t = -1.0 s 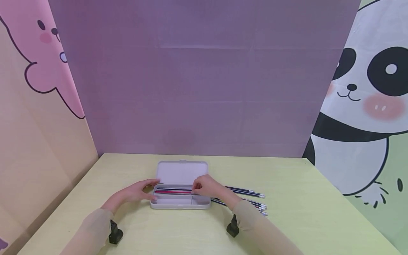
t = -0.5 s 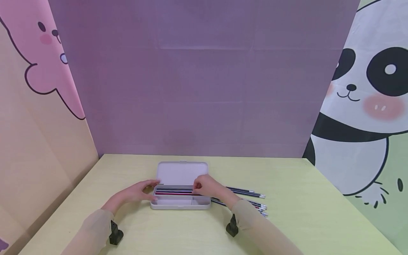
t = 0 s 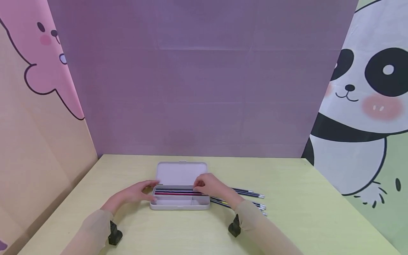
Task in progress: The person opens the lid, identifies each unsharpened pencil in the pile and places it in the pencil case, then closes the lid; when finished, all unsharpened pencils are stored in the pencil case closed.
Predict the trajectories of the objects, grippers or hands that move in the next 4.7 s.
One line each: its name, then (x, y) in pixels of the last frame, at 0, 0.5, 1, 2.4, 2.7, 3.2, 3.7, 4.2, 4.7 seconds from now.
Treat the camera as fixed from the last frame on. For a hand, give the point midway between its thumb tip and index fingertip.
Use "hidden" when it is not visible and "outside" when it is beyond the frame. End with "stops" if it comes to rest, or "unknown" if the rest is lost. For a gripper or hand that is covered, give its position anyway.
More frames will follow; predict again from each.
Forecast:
dark blue unsharpened pencil: hidden hidden hidden (238, 199) (238, 199) (238, 198) (239, 198) (240, 194) (236, 188)
right hand: (202, 187) (207, 185) (217, 185) (246, 193) (251, 196) (253, 198) (254, 197) (256, 192) (252, 186)

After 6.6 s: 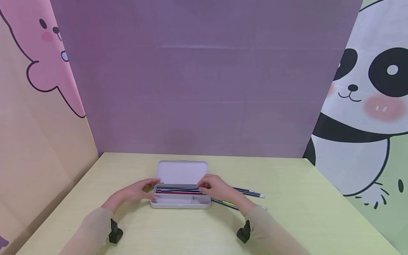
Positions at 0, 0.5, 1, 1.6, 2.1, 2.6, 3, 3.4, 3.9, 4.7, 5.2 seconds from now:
right hand: (207, 187) (202, 187) (200, 189) (201, 190) (205, 186) (211, 184) (222, 184) (230, 186) (239, 191) (249, 198) (251, 200)

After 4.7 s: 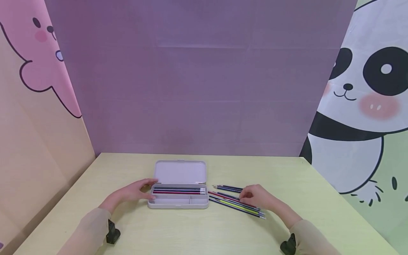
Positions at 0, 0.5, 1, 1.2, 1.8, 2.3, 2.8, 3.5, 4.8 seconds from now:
red unsharpened pencil: (234, 199) (234, 199) (234, 197) (236, 196) (234, 186) (226, 182) (217, 183) (199, 186) (180, 188)
right hand: (246, 197) (249, 199) (250, 199) (251, 196) (250, 187) (243, 183) (235, 184) (218, 184) (198, 186)

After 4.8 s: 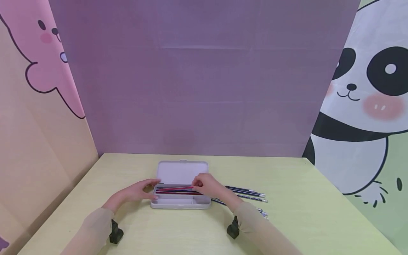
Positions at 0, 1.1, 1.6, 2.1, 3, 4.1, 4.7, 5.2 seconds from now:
right hand: (201, 186) (203, 184) (209, 183) (218, 184) (235, 191) (248, 201) (252, 203) (253, 204)

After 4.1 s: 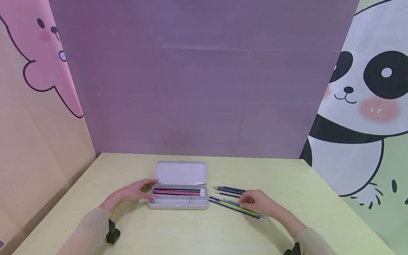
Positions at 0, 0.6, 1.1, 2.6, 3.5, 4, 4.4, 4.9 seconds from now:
dark blue unsharpened pencil: (235, 205) (236, 204) (237, 204) (234, 192) (222, 185) (211, 184) (204, 185) (192, 186)
right hand: (246, 202) (250, 204) (250, 205) (249, 191) (239, 186) (229, 184) (222, 184) (212, 183)

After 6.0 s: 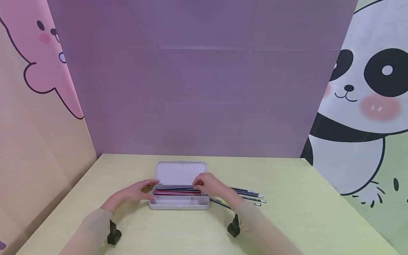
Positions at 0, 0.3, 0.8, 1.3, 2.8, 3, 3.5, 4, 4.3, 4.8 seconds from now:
right hand: (202, 185) (200, 186) (200, 185) (203, 183) (236, 193) (240, 196) (245, 206) (250, 210) (253, 210) (256, 207)

